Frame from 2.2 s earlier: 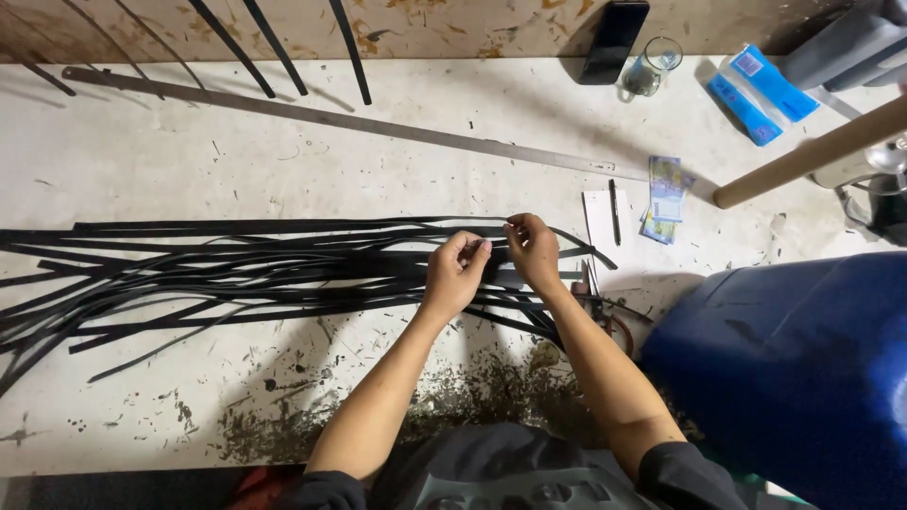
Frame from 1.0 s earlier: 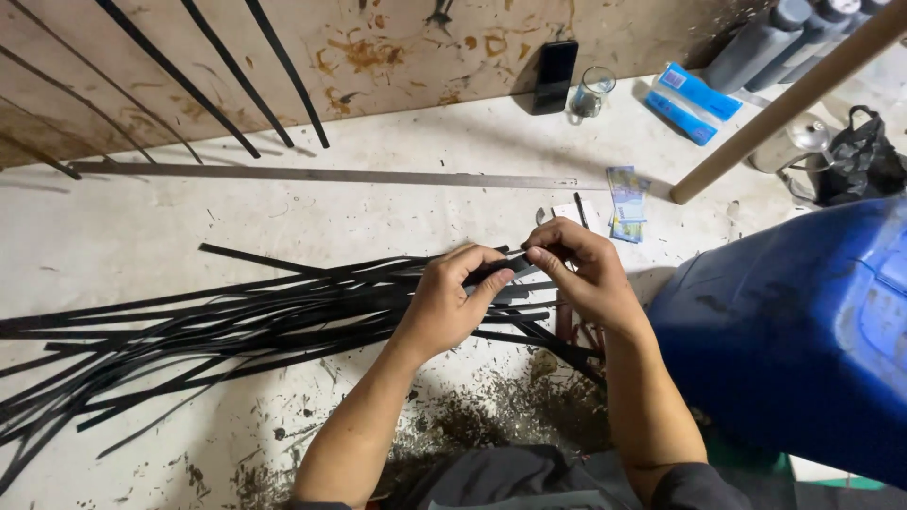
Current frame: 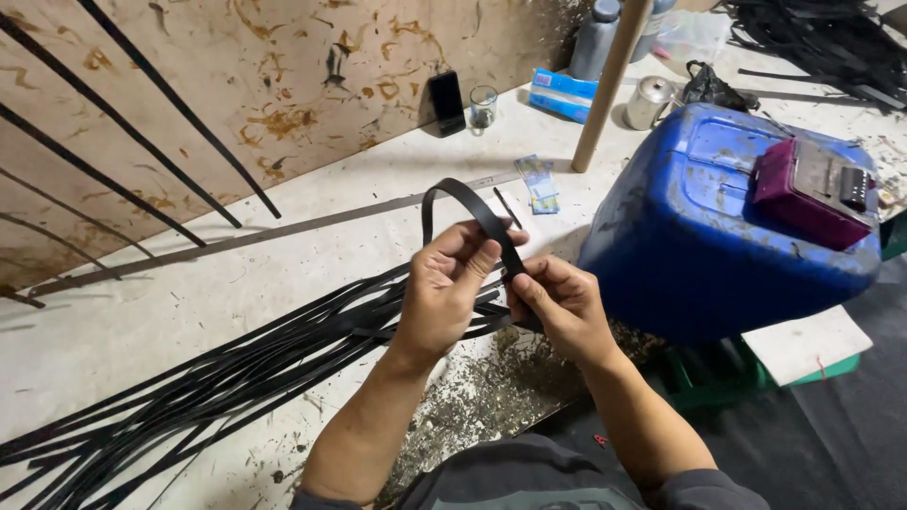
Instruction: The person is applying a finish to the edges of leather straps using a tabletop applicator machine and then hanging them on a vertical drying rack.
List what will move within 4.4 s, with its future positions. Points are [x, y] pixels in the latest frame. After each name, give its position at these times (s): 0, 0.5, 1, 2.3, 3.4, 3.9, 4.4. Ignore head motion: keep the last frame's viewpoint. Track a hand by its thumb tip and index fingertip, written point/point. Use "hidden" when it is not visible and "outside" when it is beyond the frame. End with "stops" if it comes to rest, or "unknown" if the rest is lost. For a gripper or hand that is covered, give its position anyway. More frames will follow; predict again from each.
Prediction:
black leather strap: [456, 190] [448, 180] [476, 191] [491, 173] [853, 157] outside [756, 104]
left hand: [495, 238]/[508, 226] [518, 235]/[527, 214] [563, 247]/[570, 230] [540, 202]/[544, 194] [853, 137]/[824, 126] [874, 134]/[892, 143] [892, 140]/[904, 149]
right hand: [517, 276]/[511, 285] [558, 277]/[550, 280] [565, 266]/[559, 272] [621, 261]/[612, 262] [866, 175]/[851, 167] [873, 171]/[869, 174] [867, 182]/[873, 192]

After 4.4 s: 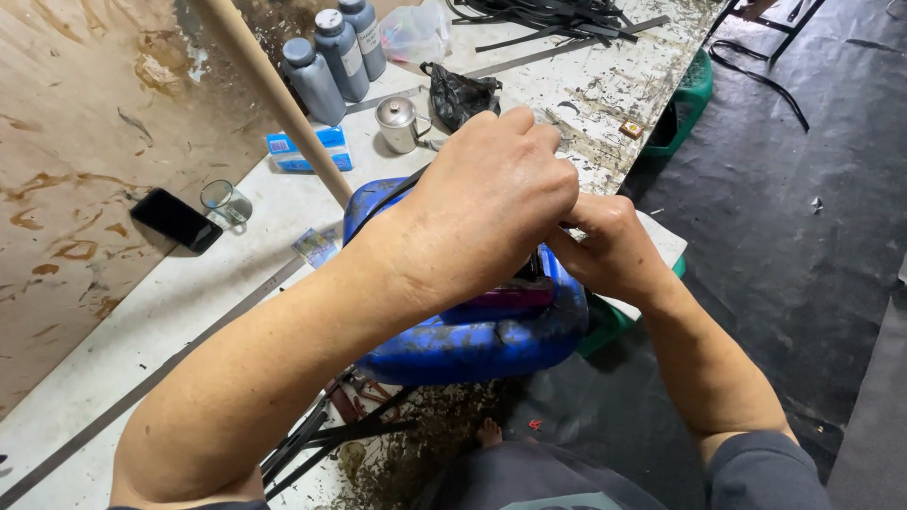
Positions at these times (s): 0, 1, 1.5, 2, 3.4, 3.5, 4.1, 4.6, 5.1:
black leather strap: [394, 195] [393, 200] [373, 214] [479, 238] [489, 243] [492, 242] [518, 240] [522, 241] [526, 241]
left hand: [523, 199]/[535, 209] [517, 208]/[531, 210] [516, 213]/[507, 209] [466, 239]/[453, 231] [464, 247]/[465, 240] [467, 247]/[468, 239] [492, 243]/[492, 240] [503, 245]/[508, 244] [496, 247]/[504, 249]
right hand: [544, 222]/[552, 232] [549, 222]/[550, 230] [536, 233]/[527, 224] [512, 236]/[513, 233] [523, 239]/[535, 240] [528, 239]/[540, 240] [554, 240]/[560, 241] [545, 240]/[554, 243] [553, 240]/[568, 243]

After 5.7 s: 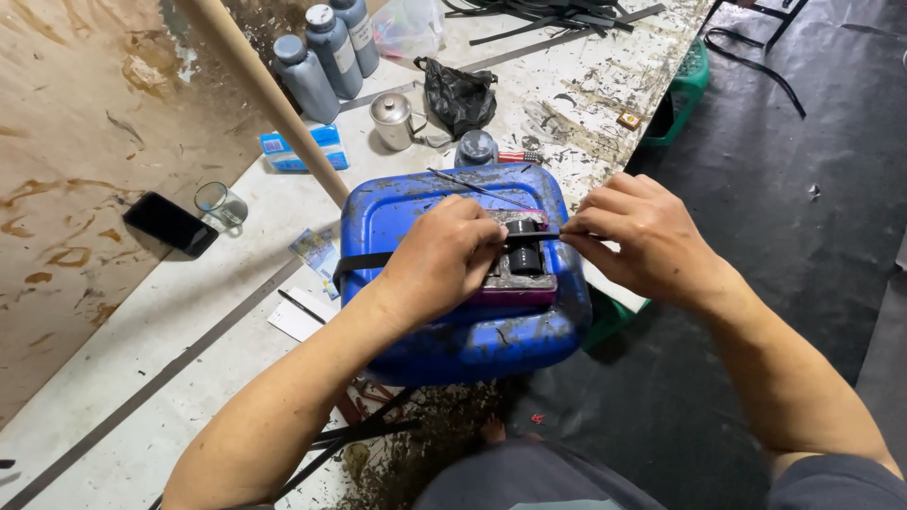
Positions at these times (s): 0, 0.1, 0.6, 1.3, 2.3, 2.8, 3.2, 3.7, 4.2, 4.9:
right hand: [561, 232]/[573, 234] [550, 234]/[559, 236] [557, 233]/[565, 236] [536, 236]/[546, 241] [549, 236]/[552, 240] [551, 236]/[557, 241] [545, 234]/[554, 242] [556, 238]/[567, 244] [558, 235]/[571, 243] [536, 236]/[544, 241]

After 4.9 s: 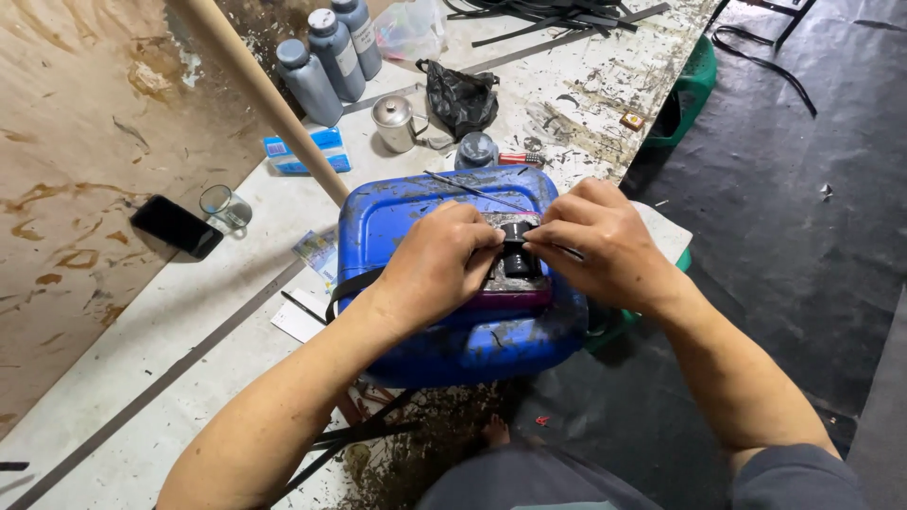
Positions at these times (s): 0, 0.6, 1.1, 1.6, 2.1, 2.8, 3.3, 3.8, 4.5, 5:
right hand: [531, 239]/[540, 245] [544, 239]/[557, 250] [549, 240]/[561, 249] [554, 242]/[568, 250] [548, 241]/[559, 249] [543, 242]/[554, 249] [548, 241]/[562, 249] [555, 242]/[565, 250] [529, 241]/[542, 251] [538, 243]/[553, 251]

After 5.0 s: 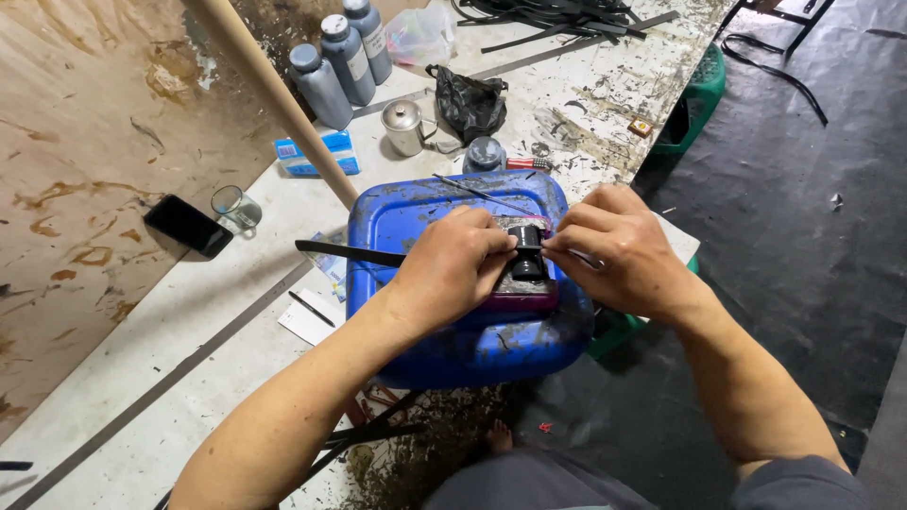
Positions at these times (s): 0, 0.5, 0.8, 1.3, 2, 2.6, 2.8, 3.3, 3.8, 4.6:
black leather strap: [529, 248] [535, 248] [524, 247] [523, 248] [538, 246] [525, 245] [530, 245] [535, 243] [534, 244] [562, 247]
left hand: [507, 253]/[507, 257] [508, 252]/[509, 256] [510, 253]/[510, 256] [507, 253]/[509, 254] [504, 249]/[508, 253] [506, 248]/[510, 253] [505, 249]/[510, 251] [503, 247]/[511, 247] [507, 246]/[512, 249] [536, 223]/[532, 239]
right hand: [546, 248]/[562, 256] [555, 248]/[569, 256] [535, 246]/[547, 254] [535, 245]/[547, 251] [563, 249]/[576, 255] [541, 245]/[552, 252] [553, 245]/[565, 254] [557, 245]/[570, 253] [554, 246]/[562, 250] [579, 243]/[591, 253]

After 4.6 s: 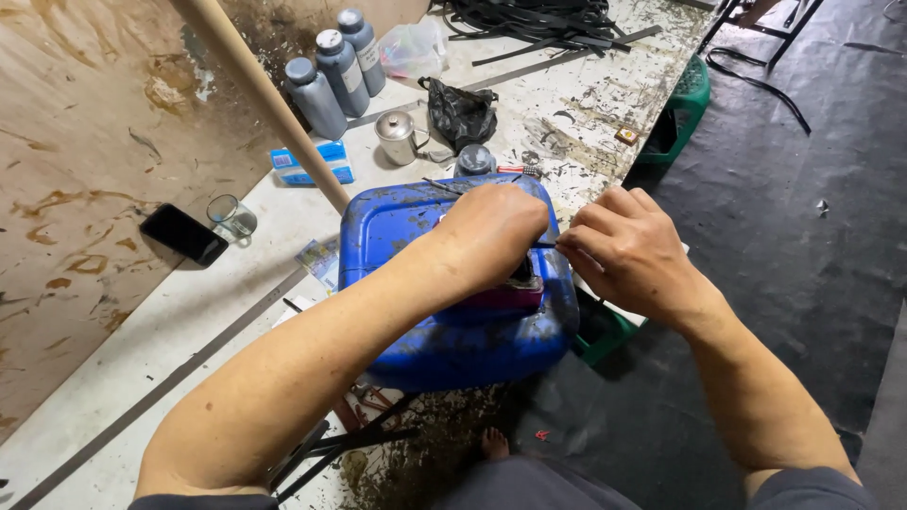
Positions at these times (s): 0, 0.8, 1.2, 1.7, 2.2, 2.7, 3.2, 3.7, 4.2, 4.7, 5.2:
black leather strap: [547, 245] [561, 234] [558, 229] [560, 237] [589, 239] [596, 295] [585, 366] [510, 490] outside outside outside
left hand: [522, 223]/[519, 238] [529, 225]/[527, 234] [532, 231]/[542, 227] [540, 238]/[548, 227] [565, 239]/[575, 221] [599, 311]/[582, 329] [587, 374]/[581, 410] outside outside outside outside
right hand: [563, 240]/[575, 249] [575, 225]/[604, 239] [568, 219]/[607, 242] [573, 226]/[606, 254] [609, 235]/[646, 271] [614, 331]/[626, 327] [599, 402]/[613, 405] [548, 496]/[565, 495] outside outside outside

